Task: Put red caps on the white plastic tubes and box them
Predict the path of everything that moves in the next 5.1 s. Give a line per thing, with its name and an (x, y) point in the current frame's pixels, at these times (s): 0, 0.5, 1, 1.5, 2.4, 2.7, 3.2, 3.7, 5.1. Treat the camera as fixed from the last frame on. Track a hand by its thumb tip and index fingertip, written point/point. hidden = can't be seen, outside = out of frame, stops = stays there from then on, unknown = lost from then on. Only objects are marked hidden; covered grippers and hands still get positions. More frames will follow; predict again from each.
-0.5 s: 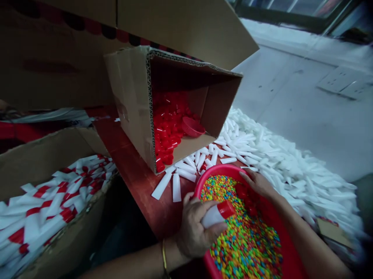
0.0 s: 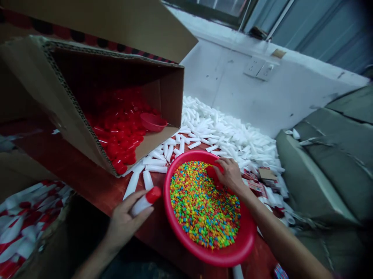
white plastic tube: (132, 186) (132, 186) (133, 182) (181, 182) (193, 188) (194, 189) hidden hidden hidden
white plastic tube: (148, 181) (148, 181) (148, 181) (148, 181) (148, 181) (148, 181) (148, 181) (148, 181) (196, 189)
red plastic cap: hidden hidden (207, 180) (199, 181) (204, 187) (205, 188) hidden hidden hidden
red plastic cap: hidden hidden hidden hidden hidden hidden hidden (205, 180) (206, 189)
right hand: (214, 165)/(214, 162) (208, 175)/(211, 173) (209, 186)/(205, 184) (200, 189)/(198, 179) (203, 183)/(205, 196) (205, 188)/(207, 195) (209, 167)/(205, 167) (205, 182)/(208, 178) (206, 183)/(210, 196)

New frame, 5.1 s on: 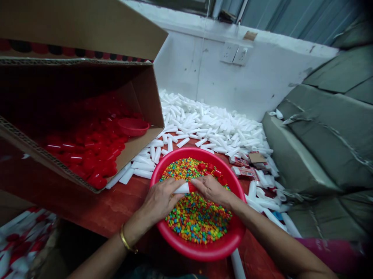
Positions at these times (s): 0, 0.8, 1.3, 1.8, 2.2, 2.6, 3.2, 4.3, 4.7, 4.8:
white plastic tube: (182, 188) (120, 216) hidden hidden hidden hidden hidden hidden hidden hidden
white plastic tube: (126, 176) (126, 176) (126, 176) (132, 183) (142, 196) (181, 184) (182, 191) (142, 209) hidden hidden
red plastic cap: (192, 187) (143, 204) hidden hidden hidden hidden hidden hidden hidden hidden
red plastic cap: hidden hidden hidden (191, 183) (196, 178) (194, 181) (191, 190) (152, 203) hidden hidden
left hand: (182, 192)/(186, 181) (131, 217)/(132, 202) (56, 230)/(57, 219) unknown
right hand: (191, 181)/(197, 193) (201, 169)/(198, 164) (198, 177)/(195, 175) (191, 189)/(189, 184) (194, 187)/(194, 176) (194, 186)/(191, 177) (188, 181)/(195, 195) (205, 177)/(210, 184) (212, 185)/(209, 174) (210, 185)/(207, 179)

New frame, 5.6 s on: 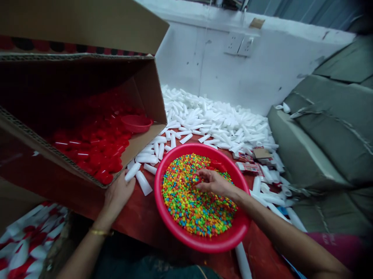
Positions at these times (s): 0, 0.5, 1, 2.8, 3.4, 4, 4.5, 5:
white plastic tube: (132, 172) (187, 174) (189, 181) hidden hidden hidden hidden hidden
white plastic tube: (143, 183) (143, 183) (143, 183) (143, 183) (140, 176) (186, 183) (188, 187) (188, 187)
red plastic cap: (196, 182) (202, 173) (199, 180) hidden hidden hidden hidden hidden
red plastic cap: hidden hidden hidden (213, 174) (191, 181) (203, 179) (199, 185) (196, 183)
left hand: (133, 177)/(131, 173) (186, 180)/(187, 169) (189, 187)/(192, 178) (109, 203)/(109, 205) (144, 176)/(139, 174) (189, 186)/(191, 176) (190, 193)/(191, 184) (188, 191)/(187, 189)
right hand: (196, 187)/(195, 181) (200, 180)/(200, 172) (199, 182)/(198, 184) (213, 178)/(211, 176) (192, 186)/(192, 178) (203, 184)/(197, 175) (197, 183)/(198, 190) (198, 179)/(194, 186)

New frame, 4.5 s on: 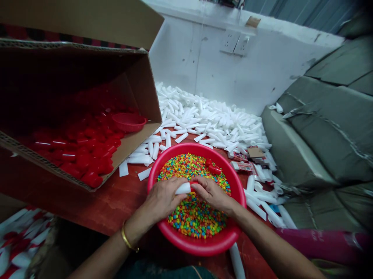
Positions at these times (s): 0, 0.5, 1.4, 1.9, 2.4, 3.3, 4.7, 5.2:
white plastic tube: (145, 174) (145, 174) (145, 174) (145, 174) (147, 168) (183, 182) hidden hidden
red plastic cap: hidden hidden (211, 168) (205, 171) (197, 176) (194, 181) hidden hidden
red plastic cap: hidden hidden hidden hidden hidden hidden (211, 165) (199, 178)
right hand: (191, 184)/(193, 191) (192, 180)/(188, 187) (217, 172)/(214, 169) (199, 183)/(192, 184) (198, 183)/(197, 173) (194, 186)/(188, 179) (207, 167)/(213, 167) (200, 180)/(199, 176)

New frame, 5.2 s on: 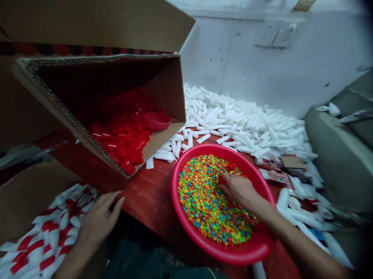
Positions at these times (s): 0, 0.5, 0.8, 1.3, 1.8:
white plastic tube: (150, 163) (154, 170) (156, 176) (204, 178) (204, 181)
red plastic cap: (222, 181) (212, 180) (219, 174) (219, 171) (218, 178)
right hand: (223, 183)/(222, 179) (212, 186)/(210, 181) (217, 181)/(214, 172) (218, 177)/(215, 167) (218, 183)/(214, 178)

